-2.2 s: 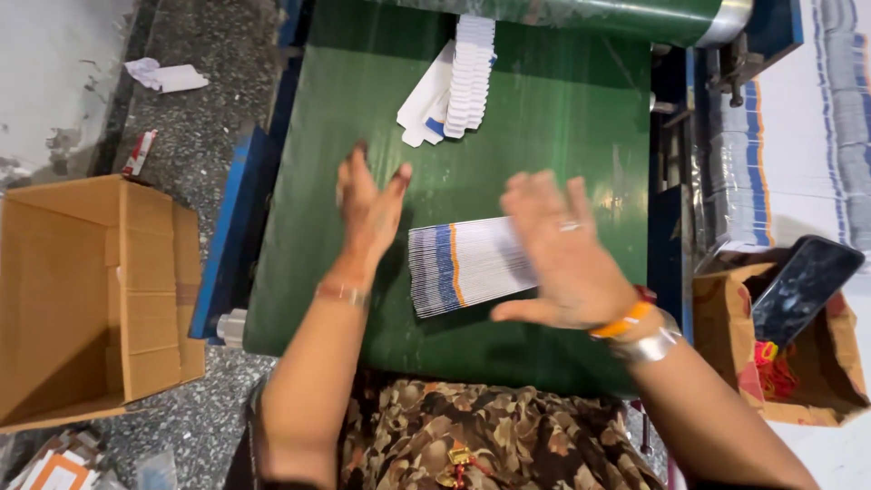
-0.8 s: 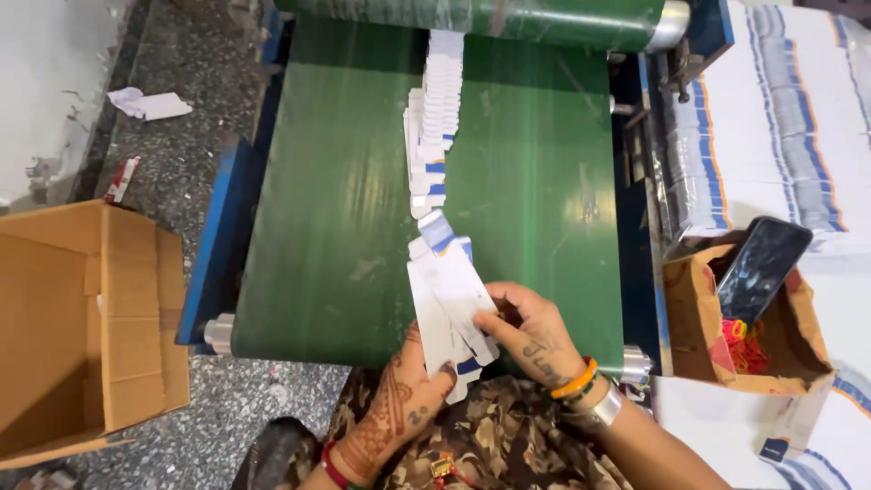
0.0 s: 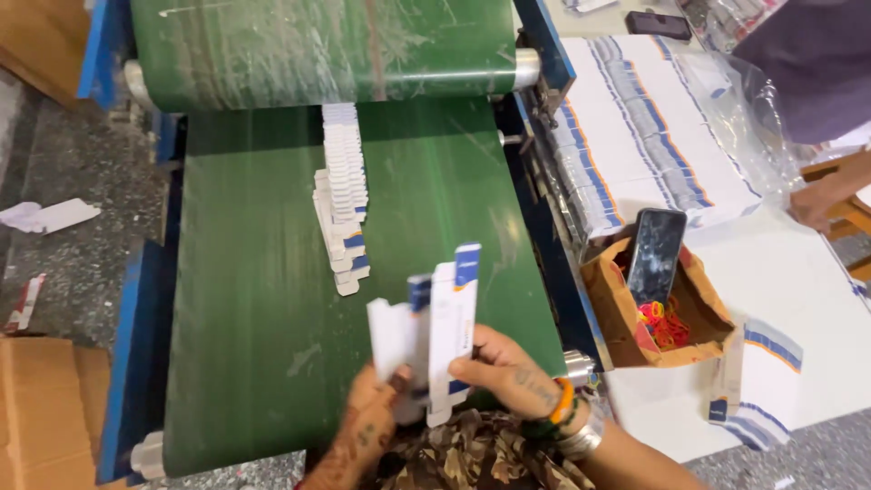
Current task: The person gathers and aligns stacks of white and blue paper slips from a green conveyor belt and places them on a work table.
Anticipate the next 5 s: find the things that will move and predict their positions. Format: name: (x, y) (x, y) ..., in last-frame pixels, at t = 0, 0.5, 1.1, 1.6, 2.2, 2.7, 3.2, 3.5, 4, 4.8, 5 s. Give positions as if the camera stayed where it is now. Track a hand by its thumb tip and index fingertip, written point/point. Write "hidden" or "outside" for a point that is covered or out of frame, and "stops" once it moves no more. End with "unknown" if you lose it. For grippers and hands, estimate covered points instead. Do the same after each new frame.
few loose white and blue paper slips: (430, 338) (426, 349) (410, 322) (429, 321) (469, 293) (364, 262) hidden hidden hidden hidden hidden
stack of white and blue paper slips: (342, 197) (342, 197) (342, 197) (342, 197) (336, 188) (344, 207) (336, 203) (330, 189) (333, 162) (333, 179) (333, 184)
left hand: (400, 369)/(407, 356) (394, 366)/(412, 331) (367, 311)/(403, 302) (414, 320)/(404, 295) (373, 231)/(309, 191) (342, 203)/(341, 197) (350, 211)/(334, 193) (329, 208)/(324, 190) (332, 167)/(321, 146) (335, 185)/(323, 163) (336, 191)/(322, 167)
right hand: (455, 367)/(437, 347) (439, 370)/(445, 349) (449, 353)/(449, 304) (430, 353)/(431, 327) (476, 302)/(487, 260) (377, 243)/(373, 216) (367, 211)/(364, 217) (356, 199)/(341, 187) (355, 163)/(360, 151) (357, 181)/(358, 165) (359, 184)/(358, 169)

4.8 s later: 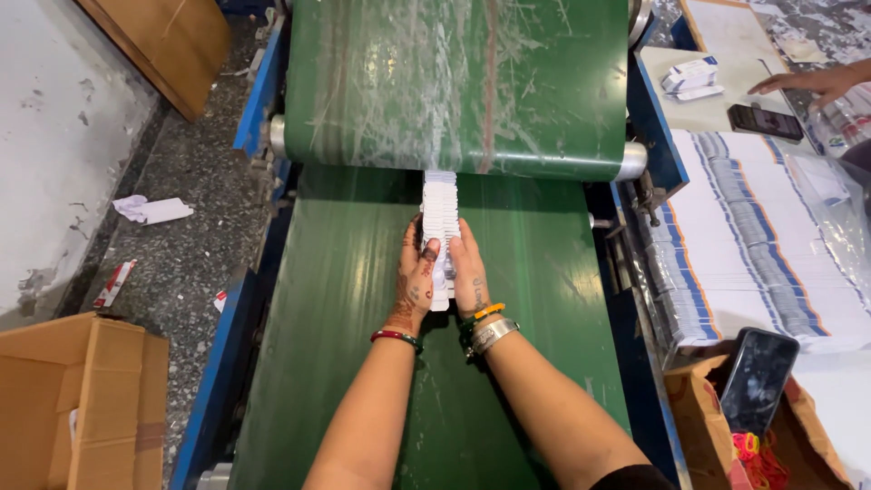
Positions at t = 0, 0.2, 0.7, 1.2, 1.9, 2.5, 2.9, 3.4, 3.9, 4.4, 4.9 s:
few loose white and blue paper slips: hidden hidden hidden hidden hidden hidden hidden (582, 353) (582, 353) (556, 332) (445, 355)
stack of white and blue paper slips: (440, 238) (440, 244) (439, 250) (439, 250) (443, 242) (446, 227) (461, 285) (517, 432) (541, 415) (471, 399) (468, 416)
left hand: (436, 240)/(424, 213) (435, 245)/(423, 218) (436, 251)/(423, 224) (436, 255)/(421, 226) (428, 209)/(439, 208) (435, 167)/(433, 182) (450, 253)/(442, 239) (506, 400)/(488, 358) (528, 442)/(476, 347) (459, 420)/(463, 346) (450, 432)/(475, 354)
right hand: (456, 238)/(456, 218) (458, 241)/(456, 223) (461, 247)/(455, 228) (461, 249)/(455, 230) (467, 204)/(436, 213) (453, 164)/(442, 169) (465, 233)/(442, 239) (508, 405)/(497, 362) (502, 468)/(499, 403) (575, 338)/(567, 318) (488, 365)/(480, 354)

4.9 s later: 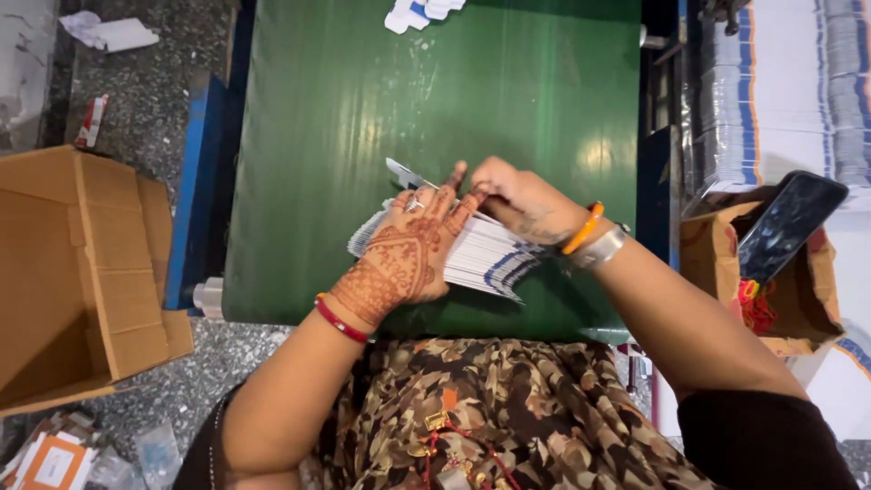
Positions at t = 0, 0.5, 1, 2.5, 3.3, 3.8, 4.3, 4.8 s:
stack of white and blue paper slips: (452, 248) (459, 221) (464, 213) (380, 262) (386, 274) (457, 270) (491, 268) (447, 202)
red rubber band: hidden hidden hidden hidden hidden hidden (595, 197) (460, 218)
left hand: (438, 273)/(470, 193) (434, 273)/(430, 164) (439, 243)/(433, 167) (369, 317)/(402, 261) (400, 300)/(445, 234) (470, 368)/(508, 292) (470, 331)/(446, 229) (466, 214)/(476, 205)
right hand: (485, 206)/(476, 193) (481, 258)/(497, 184) (495, 252)/(514, 154) (745, 309)/(753, 313) (796, 291)/(804, 290) (523, 268)/(522, 259) (629, 286)/(618, 215) (529, 363)/(495, 314)

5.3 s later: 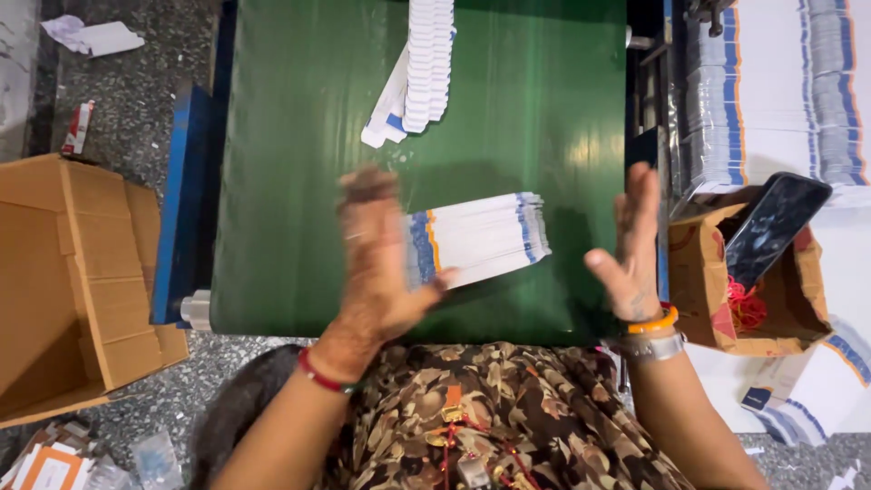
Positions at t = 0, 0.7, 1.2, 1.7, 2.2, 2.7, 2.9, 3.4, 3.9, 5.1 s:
stack of white and blue paper slips: (474, 241) (514, 288) outside outside outside stops
stack of white and blue paper slips: (422, 71) (422, 71) (394, 49) (407, 60) (408, 63) (411, 67) (412, 53) (411, 48) (411, 55) (414, 58)
left hand: (463, 273)/(397, 175) (430, 176)/(371, 113) (405, 163)/(347, 118) (419, 171)/(363, 125) (422, 158)/(374, 110) (407, 47)/(402, 27) (415, 65)/(388, 28) (419, 74)/(386, 31) (420, 83)/(387, 39) (418, 92)/(389, 51)
right hand: (586, 257)/(649, 172) (525, 327)/(543, 246) (844, 398)/outside (837, 335)/outside (525, 168)/(518, 140) (435, 45)/(425, 29) (433, 46)/(433, 24) (430, 54)/(433, 31) (431, 62)/(431, 35) (433, 69)/(431, 42)

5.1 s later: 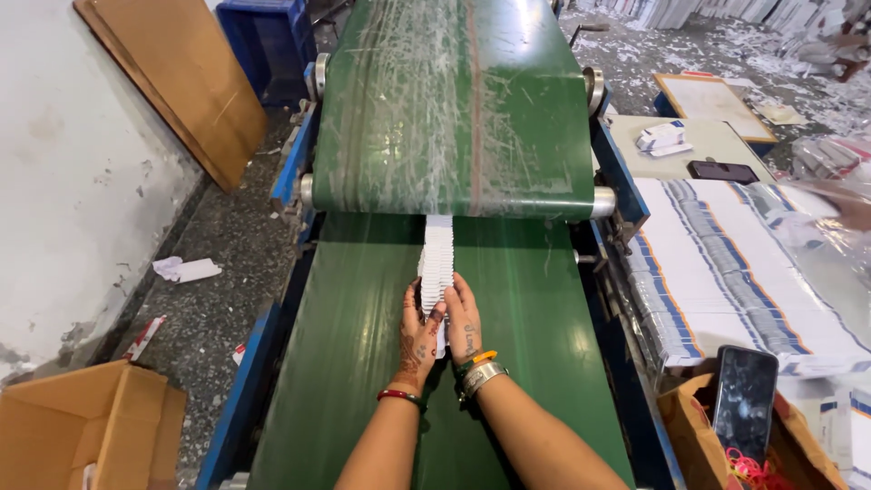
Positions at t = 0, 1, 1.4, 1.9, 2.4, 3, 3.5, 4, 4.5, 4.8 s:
stack of white and blue paper slips: (437, 282) (436, 283) (435, 285) (435, 286) (434, 293) (437, 303) (443, 288) (475, 353) (518, 472) (516, 379)
left hand: (441, 302)/(421, 278) (436, 294)/(419, 274) (436, 298)/(418, 278) (436, 301)/(418, 281) (437, 312)/(418, 291) (416, 296)/(428, 290) (431, 238)/(438, 243) (468, 352)/(450, 328) outside/(484, 421) (537, 458)/(491, 361)
right hand: (450, 288)/(448, 272) (445, 290)/(448, 276) (443, 294)/(446, 280) (443, 297)/(447, 284) (444, 307)/(448, 293) (454, 289)/(430, 291) (451, 224)/(430, 237) (476, 332)/(461, 329) (518, 477)/(505, 437) (500, 455)/(498, 394)

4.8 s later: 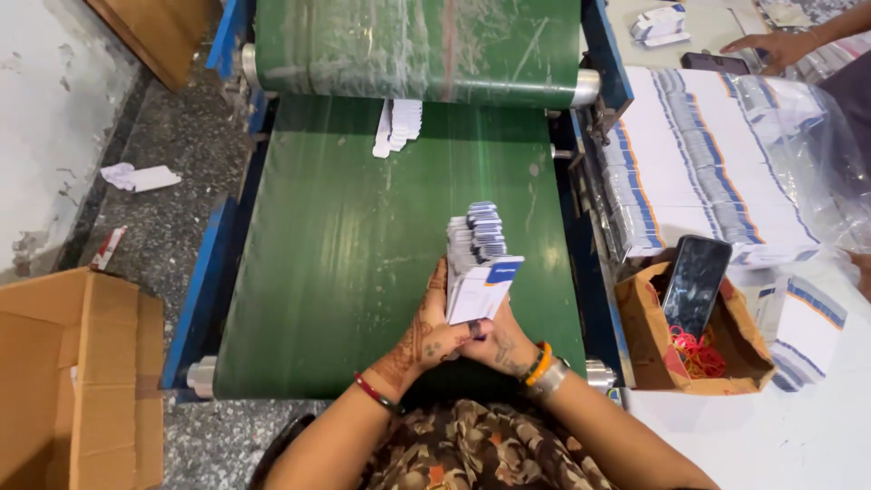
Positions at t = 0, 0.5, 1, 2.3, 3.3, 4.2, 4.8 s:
stack of white and blue paper slips: (479, 265) (438, 275) (430, 287) (459, 393) (468, 399) (465, 352) (415, 280)
green rubber band: hidden hidden hidden hidden hidden (505, 297) (410, 272)
left hand: (494, 331)/(454, 248) (449, 308)/(442, 235) (424, 302)/(430, 255) (450, 460)/(486, 389) (446, 472)/(492, 391) (453, 411)/(426, 311) (418, 281)/(430, 264)
right hand: (461, 335)/(462, 282) (503, 256)/(520, 219) (702, 330)/(705, 323) (510, 395)/(515, 393) (502, 374)/(481, 367) (583, 378)/(528, 301) (486, 406)/(469, 356)

